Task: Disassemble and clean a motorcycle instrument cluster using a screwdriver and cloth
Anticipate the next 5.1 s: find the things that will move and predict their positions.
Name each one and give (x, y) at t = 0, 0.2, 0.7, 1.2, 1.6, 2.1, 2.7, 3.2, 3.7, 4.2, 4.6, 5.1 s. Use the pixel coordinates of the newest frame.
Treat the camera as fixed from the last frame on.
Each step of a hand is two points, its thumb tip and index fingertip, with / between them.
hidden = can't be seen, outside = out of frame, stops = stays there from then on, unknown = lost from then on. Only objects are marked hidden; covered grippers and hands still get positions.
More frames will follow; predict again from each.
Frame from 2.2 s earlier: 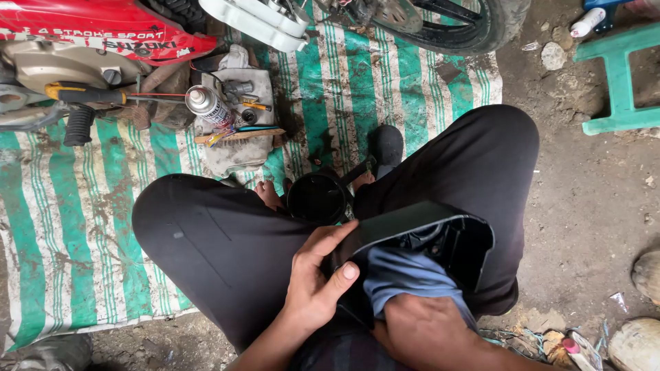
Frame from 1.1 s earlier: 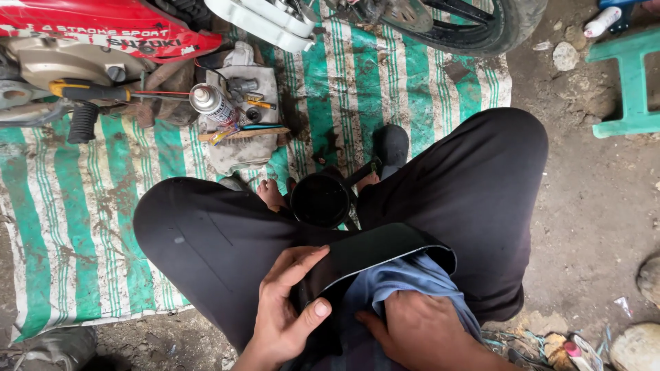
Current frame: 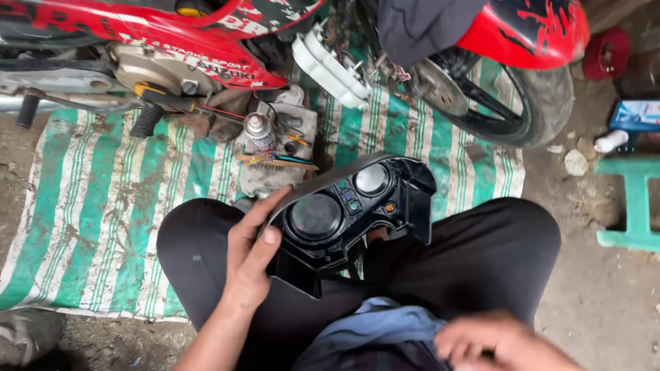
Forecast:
black instrument cluster cover: (345, 214) (345, 205) (370, 237) (370, 253) (365, 224) (366, 221) (357, 214) (360, 197) (389, 211) (400, 221) (396, 217) (390, 211)
left hand: (278, 232)/(289, 190) (262, 240)/(283, 180) (249, 265)/(294, 192) (244, 267)/(301, 207) (288, 254)/(301, 194) (299, 272)/(305, 200) (288, 267)/(294, 194) (276, 259)/(283, 180) (336, 278)/(348, 225) (329, 222)/(334, 200) (326, 207)/(334, 190) (318, 196)/(327, 178)
right hand: (459, 367)/(445, 355) (478, 233)/(458, 221) (503, 263)/(471, 229) (487, 306)/(473, 254) (478, 282)/(511, 275) (359, 292)/(385, 240) (428, 274)/(476, 278) (512, 237)/(524, 233) (471, 189)/(437, 159) (457, 268)/(459, 162) (446, 260)/(457, 157) (423, 245)/(453, 152)

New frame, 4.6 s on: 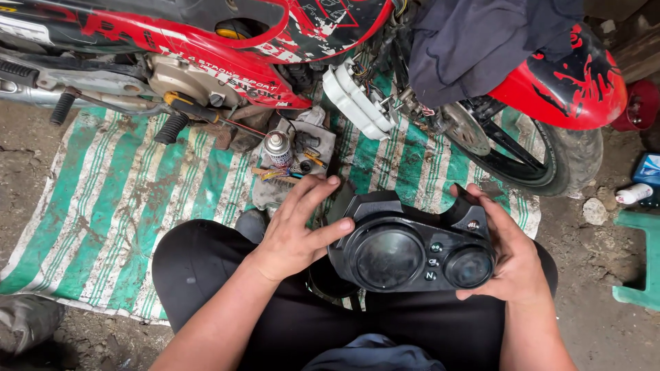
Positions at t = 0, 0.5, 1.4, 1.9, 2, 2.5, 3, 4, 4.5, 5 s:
black instrument cluster cover: (410, 250) (406, 244) (382, 240) (392, 257) (400, 270) (436, 282) (451, 255) (495, 225) (494, 228) (494, 232)
white gauge unit with wires: (358, 101) (358, 101) (358, 101) (358, 101) (358, 101) (358, 101) (358, 101) (374, 92) (389, 97) (380, 128)
left hand: (341, 230)/(355, 217) (337, 219)/(350, 206) (350, 265)/(340, 205) (328, 210)/(344, 202) (348, 201)/(351, 195) (424, 197)/(404, 213) (364, 109)/(359, 109) (361, 93)/(347, 59) (378, 88)/(365, 35) (385, 109)/(371, 75)
right hand: (455, 299)/(478, 200) (433, 280)/(475, 196) (454, 220)/(421, 248) (469, 204)/(424, 219) (454, 206)/(404, 229) (471, 212)/(391, 247) (498, 202)/(413, 224) (518, 244)/(451, 237) (532, 249)/(464, 235) (537, 255)/(470, 235)

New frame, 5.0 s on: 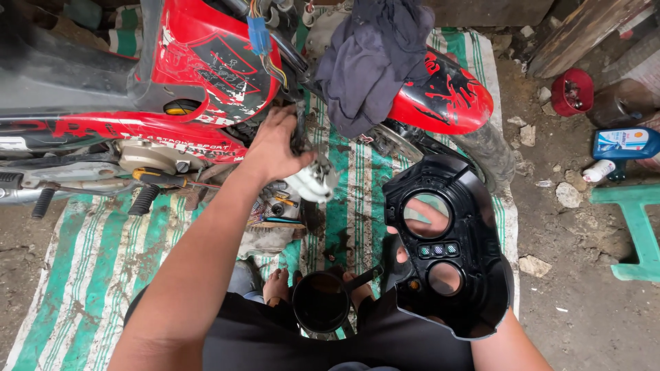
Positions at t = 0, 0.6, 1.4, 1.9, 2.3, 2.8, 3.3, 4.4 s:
black instrument cluster cover: (449, 247) (460, 254) (427, 218) (381, 216) (372, 209) (364, 204) (359, 203) (350, 197)
white gauge unit with wires: (307, 177) (289, 217) (318, 179) (346, 178) (352, 178) (352, 176) (353, 172) (350, 164)
left hand: (315, 159)/(298, 133) (287, 211)/(291, 179) (306, 164)/(293, 155) (335, 164)/(326, 164) (339, 166)/(330, 168) (343, 166)/(334, 167) (344, 169)/(336, 168) (336, 176)/(335, 169)
right hand: (490, 262)/(430, 254) (498, 232)/(438, 221) (477, 210)/(437, 203) (419, 187)/(391, 207) (409, 176)/(387, 200) (404, 172)/(386, 197) (398, 173)/(375, 194) (391, 184)/(361, 184)

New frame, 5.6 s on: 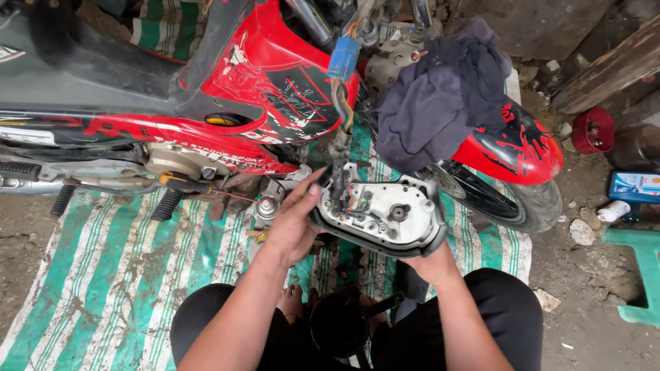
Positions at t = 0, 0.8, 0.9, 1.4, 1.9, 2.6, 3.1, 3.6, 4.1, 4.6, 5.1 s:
black instrument cluster cover: (376, 237) (384, 225) (386, 223) (389, 225) (388, 225) (392, 226) (398, 219) (393, 208) stops
white gauge unit with wires: (379, 211) (389, 195) (388, 193) (390, 193) (385, 193) (390, 192) (394, 190) (400, 182) (402, 181) (395, 181) (402, 180)
left hand: (316, 186)/(324, 169) (350, 194)/(337, 161) (356, 198)/(338, 159) (353, 203)/(333, 156) (356, 206)/(328, 155) (359, 202)/(332, 156) (362, 198)/(329, 170) (367, 264)/(360, 251) (321, 273)/(322, 272) (288, 245)/(288, 259) (299, 243)/(301, 252)
right hand: (407, 258)/(412, 210) (416, 222)/(429, 196) (416, 218)/(429, 191) (420, 216)/(436, 183) (417, 216)/(435, 182) (417, 215)/(434, 185) (419, 214)/(426, 189) (427, 214)/(423, 205) (427, 213)/(425, 206) (417, 214)/(415, 204) (421, 213)/(421, 193)

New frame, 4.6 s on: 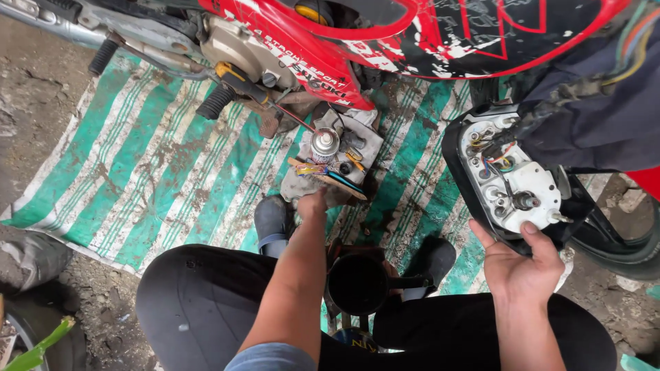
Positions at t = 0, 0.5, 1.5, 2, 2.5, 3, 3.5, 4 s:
black instrument cluster cover: (485, 201) (489, 201) (486, 192) (473, 186) (479, 189) (492, 205) (483, 198) (480, 191)
small yellow packet: (311, 169) (315, 174) (302, 178) (265, 202) (264, 181) stops
left hand: (323, 187)/(317, 200) (337, 190)/(335, 199) (286, 186)/(285, 184) (315, 223)/(316, 222) (299, 175)/(298, 175) (320, 164)/(313, 161) (318, 167)/(314, 167) (297, 170)/(291, 177)
right hand: (526, 229)/(527, 215) (533, 231)/(540, 204) (537, 226)/(539, 206) (525, 220)/(527, 194) (533, 219)/(533, 201) (536, 233)/(543, 209) (529, 231)/(537, 199) (527, 221)/(526, 196)

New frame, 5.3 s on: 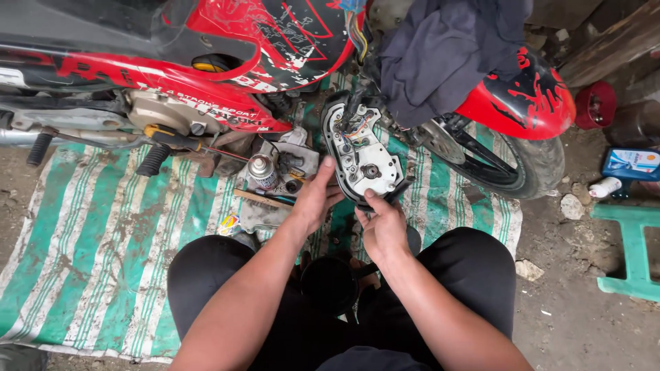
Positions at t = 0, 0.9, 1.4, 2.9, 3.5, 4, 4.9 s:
black instrument cluster cover: (356, 180) (351, 190) (372, 207) (325, 193) (330, 190) stops
white gauge unit with wires: (363, 153) (358, 159) (377, 176) (332, 162) (335, 157) stops
small screw: hidden hidden hidden (386, 190) (398, 179) (377, 181) hidden
left hand: (333, 153)/(339, 171) (340, 167)/(350, 170) (357, 187)/(363, 191) (311, 212)/(313, 186) (320, 204)/(324, 176) (323, 202)/(327, 174) (328, 187)/(321, 169)
right hand: (365, 189)/(379, 184) (417, 206)/(388, 197) (367, 215)/(358, 212) (392, 194)/(392, 186) (403, 183)/(406, 173) (379, 186)/(384, 176) (401, 176)/(397, 185)

